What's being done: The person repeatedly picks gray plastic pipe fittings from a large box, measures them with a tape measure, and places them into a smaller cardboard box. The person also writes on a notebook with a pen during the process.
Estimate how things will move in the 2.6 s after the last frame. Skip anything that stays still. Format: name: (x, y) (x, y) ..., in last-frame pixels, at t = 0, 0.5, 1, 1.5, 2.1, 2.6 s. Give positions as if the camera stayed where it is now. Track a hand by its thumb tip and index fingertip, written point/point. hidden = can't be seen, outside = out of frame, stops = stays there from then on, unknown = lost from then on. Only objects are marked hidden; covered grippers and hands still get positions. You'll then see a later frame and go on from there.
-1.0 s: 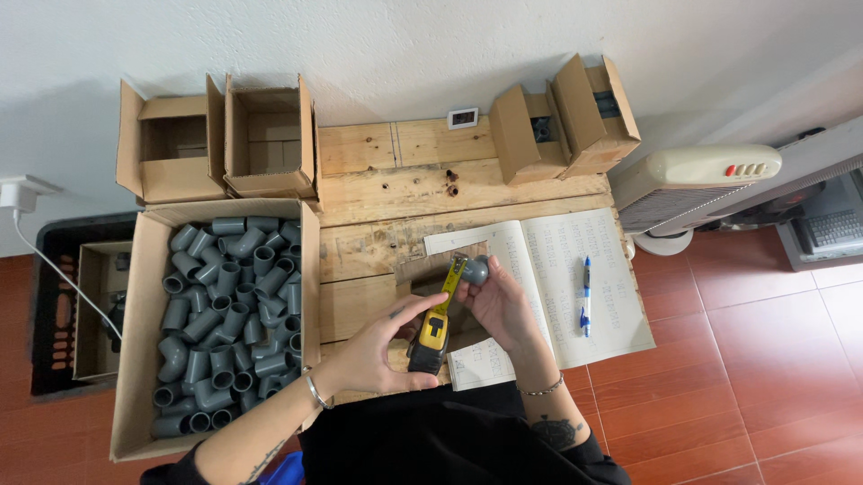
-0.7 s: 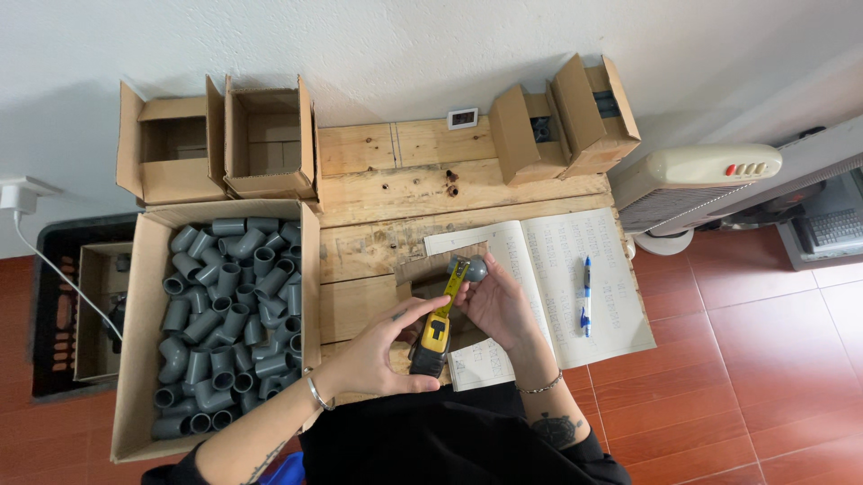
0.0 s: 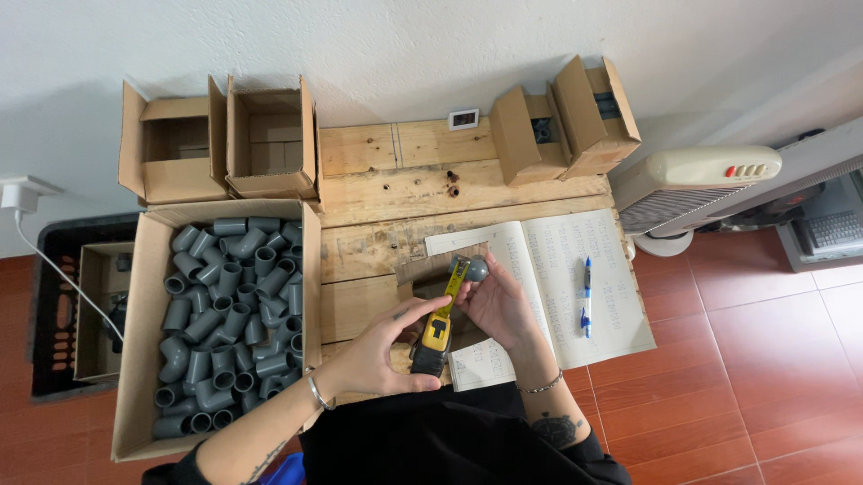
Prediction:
yellow and black tape measure: (433, 341) (432, 341) (432, 341) (432, 341) (433, 340) (420, 322)
gray plastic elbow pipe fitting: (475, 269) (474, 270) (452, 257) (452, 259) (453, 259) (460, 262)
left hand: (439, 392)/(449, 299) (440, 391)/(448, 298) (441, 389)/(449, 297) (441, 387)/(448, 295) (441, 387)/(450, 295) (432, 376)/(432, 280)
right hand: (494, 252)/(467, 276) (492, 256)/(465, 271) (474, 269)/(463, 255) (474, 271)/(464, 257) (474, 271)/(463, 257) (483, 266)/(467, 251)

